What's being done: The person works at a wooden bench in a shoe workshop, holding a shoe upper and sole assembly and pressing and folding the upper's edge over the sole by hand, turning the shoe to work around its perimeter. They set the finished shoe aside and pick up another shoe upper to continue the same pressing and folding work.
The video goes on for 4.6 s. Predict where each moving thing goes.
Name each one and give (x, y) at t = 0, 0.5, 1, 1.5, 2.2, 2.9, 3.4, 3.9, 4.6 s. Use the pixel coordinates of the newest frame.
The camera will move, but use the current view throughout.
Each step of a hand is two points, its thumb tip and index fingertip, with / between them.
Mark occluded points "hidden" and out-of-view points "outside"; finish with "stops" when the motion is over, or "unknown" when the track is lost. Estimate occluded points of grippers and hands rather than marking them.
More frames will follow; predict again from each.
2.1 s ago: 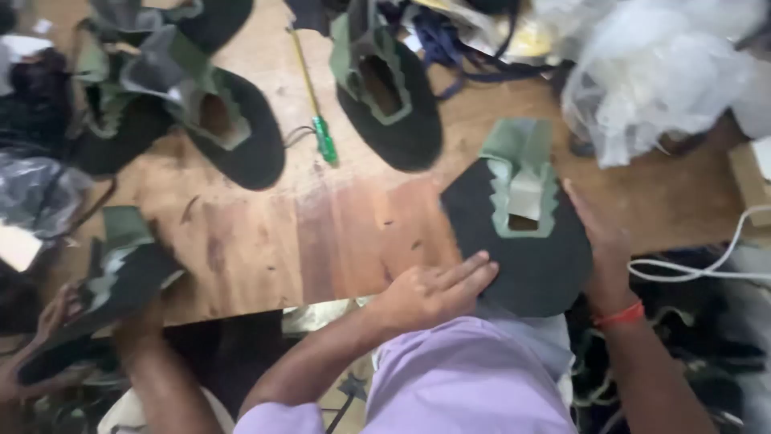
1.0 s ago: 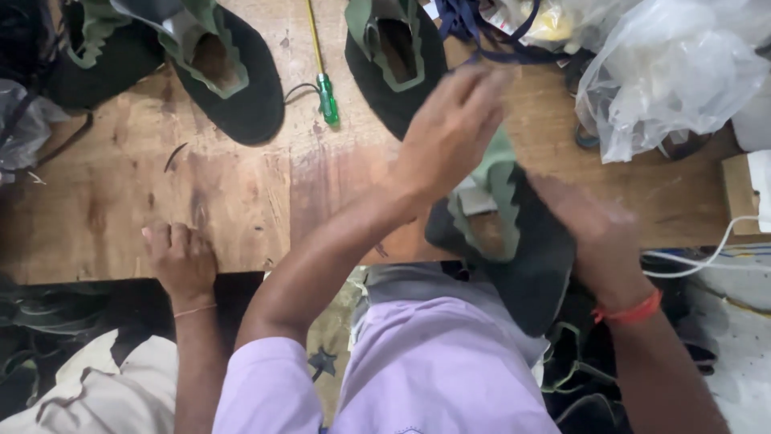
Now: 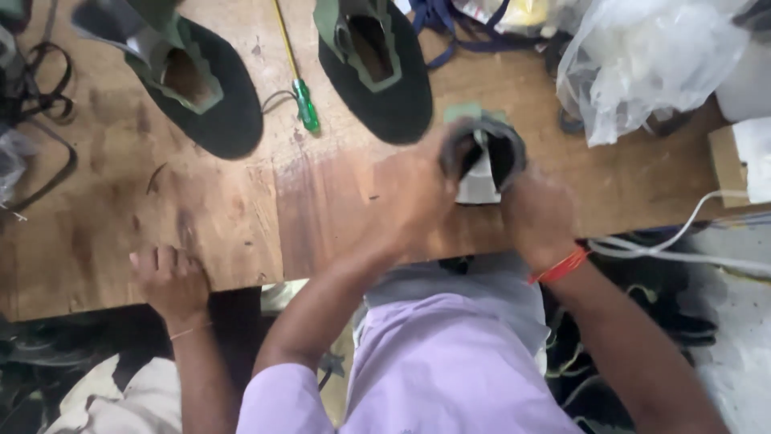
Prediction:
black shoe upper with green trim: (482, 154) (456, 154) (462, 127) (486, 142) (493, 146) (504, 112) (506, 92) (510, 108) (517, 133)
left hand: (468, 147)/(466, 121) (505, 257)/(513, 248) (473, 193)/(475, 186) (483, 151)/(481, 148) (482, 176)/(495, 146) (475, 174)/(477, 155) (481, 162)/(479, 150) (478, 169)/(476, 140) (482, 171)/(487, 155)
right hand: (514, 189)/(514, 181) (523, 168)/(506, 136) (454, 181)/(446, 149) (504, 163)/(498, 135) (495, 154)/(499, 144) (487, 115)/(489, 102) (483, 95)/(482, 77) (496, 125)/(494, 101) (511, 151)/(510, 139)

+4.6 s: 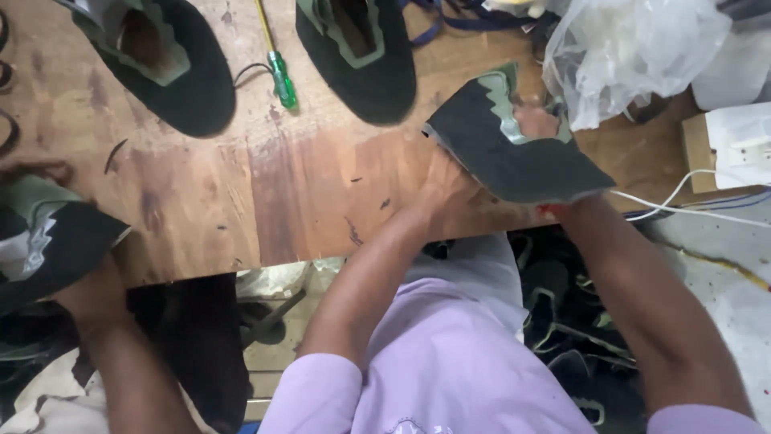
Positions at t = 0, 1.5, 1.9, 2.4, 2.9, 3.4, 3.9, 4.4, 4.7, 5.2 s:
black shoe upper with green trim: (512, 145) (489, 110) (487, 137) (504, 147) (504, 141) (502, 147) (503, 182) (502, 184) (503, 161) (449, 129)
left hand: (479, 180)/(484, 164) (463, 163)/(470, 150) (475, 181)/(481, 146) (508, 154)/(502, 100) (495, 153)/(498, 136) (485, 164)/(490, 155) (527, 206)/(533, 169) (513, 258)/(513, 240) (502, 201)/(512, 169) (457, 161)/(465, 159)
right hand: (504, 161)/(503, 150) (498, 180)/(500, 165) (487, 189)/(488, 159) (504, 175)/(506, 162) (506, 181)/(510, 151) (505, 189)/(505, 161) (504, 206)/(502, 169) (486, 209)/(485, 178) (517, 189)/(509, 175) (470, 183)/(473, 159)

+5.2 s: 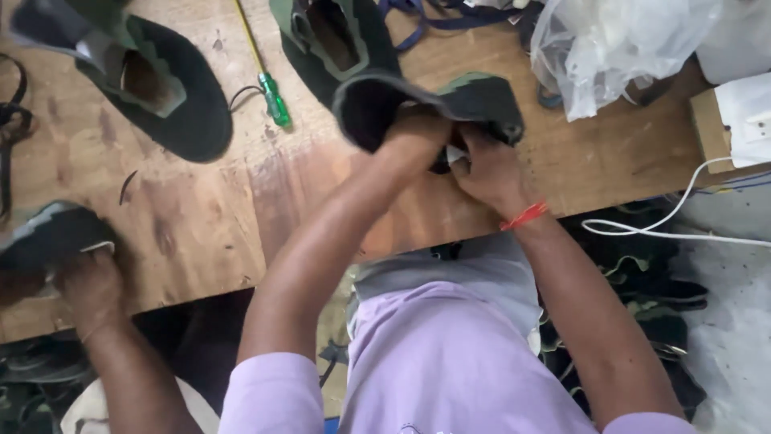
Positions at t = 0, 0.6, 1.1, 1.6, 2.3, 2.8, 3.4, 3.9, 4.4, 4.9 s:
black shoe upper with green trim: (431, 106) (444, 137) (454, 129) (461, 127) (455, 135) (460, 119) (465, 130) (462, 142) (453, 138) (476, 133)
left hand: (443, 139)/(452, 136) (445, 176)/(444, 155) (452, 138)/(451, 103) (464, 131)/(469, 110) (472, 130)/(473, 112) (478, 126)/(486, 101) (474, 136)/(484, 109) (453, 143)/(459, 112) (445, 149)/(450, 116) (465, 196)/(471, 170)
right hand: (459, 160)/(461, 135) (469, 147)/(464, 128) (479, 142)/(472, 126) (486, 130)/(479, 116) (488, 148)/(489, 132) (495, 142)/(493, 129) (496, 165)/(496, 154) (470, 193)/(481, 159) (446, 213)/(464, 148) (474, 163)/(473, 151)

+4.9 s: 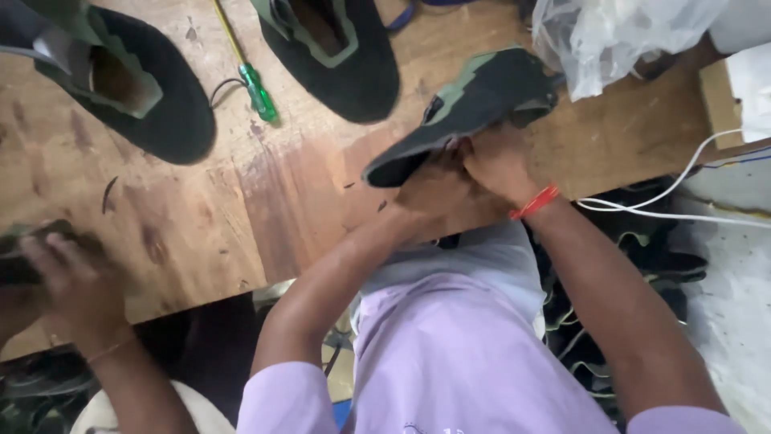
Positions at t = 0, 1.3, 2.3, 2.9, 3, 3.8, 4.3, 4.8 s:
black shoe upper with green trim: (470, 111) (479, 98) (500, 108) (511, 106) (518, 106) (503, 125) stops
left hand: (460, 178)/(465, 151) (468, 124)/(462, 99) (446, 132)/(448, 124) (451, 150)/(461, 131) (450, 160)/(462, 136) (471, 186)/(472, 143) (476, 216)/(481, 157) (484, 217)/(472, 174)
right hand: (469, 143)/(467, 130) (453, 136)/(440, 125) (479, 111)/(485, 91) (497, 112)/(497, 95) (506, 115)/(501, 92) (497, 158)/(490, 139) (510, 141)/(512, 127) (475, 154)/(483, 147)

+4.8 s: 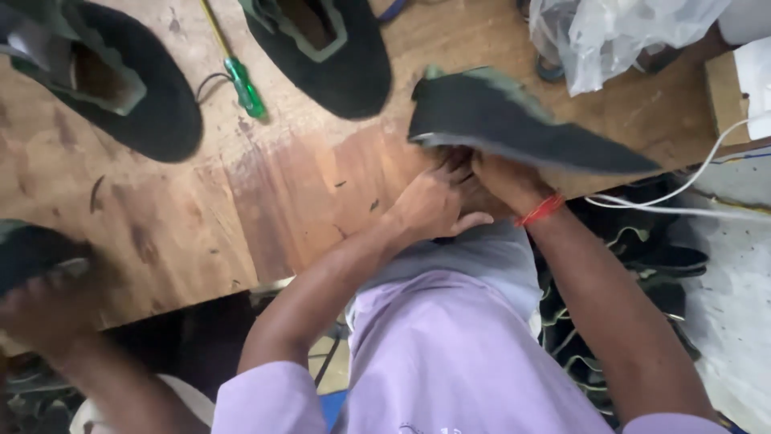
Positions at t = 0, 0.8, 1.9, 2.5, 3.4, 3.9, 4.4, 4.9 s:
black shoe upper with green trim: (512, 121) (523, 111) (427, 74) (422, 69) (415, 92) (405, 88) (418, 87) (416, 65)
left hand: (488, 220)/(475, 175) (470, 99)/(484, 60) (412, 103)/(396, 116) (433, 95)/(421, 93) (410, 98)/(405, 94) (417, 97)/(415, 101) (427, 91)/(438, 62) (430, 44)/(426, 30)
right hand: (478, 153)/(486, 145) (453, 126)/(457, 102) (430, 148)/(456, 83) (445, 133)/(460, 86) (437, 131)/(447, 103) (434, 118)/(436, 99) (449, 95)/(445, 80) (468, 91)/(463, 66)

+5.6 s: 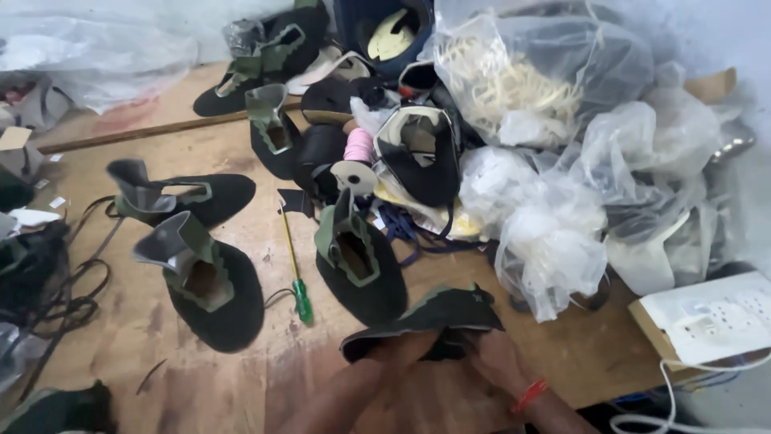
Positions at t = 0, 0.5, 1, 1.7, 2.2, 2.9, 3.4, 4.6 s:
black shoe upper with green trim: (428, 325) (433, 324) (438, 319) (455, 333) (452, 328) (467, 339) hidden hidden
left hand: (438, 309)/(440, 295) (436, 336)/(441, 321) (436, 333)/(438, 322) (467, 397)/(457, 391) (418, 409)/(425, 389) (429, 329)/(431, 310) (542, 432)/(558, 428) (384, 244)/(337, 227)
right hand: (466, 344)/(464, 333) (449, 372)/(458, 337) (442, 370)/(447, 333) (465, 359)/(461, 350) (451, 368)/(456, 337) outside (633, 415)/(605, 397) outside

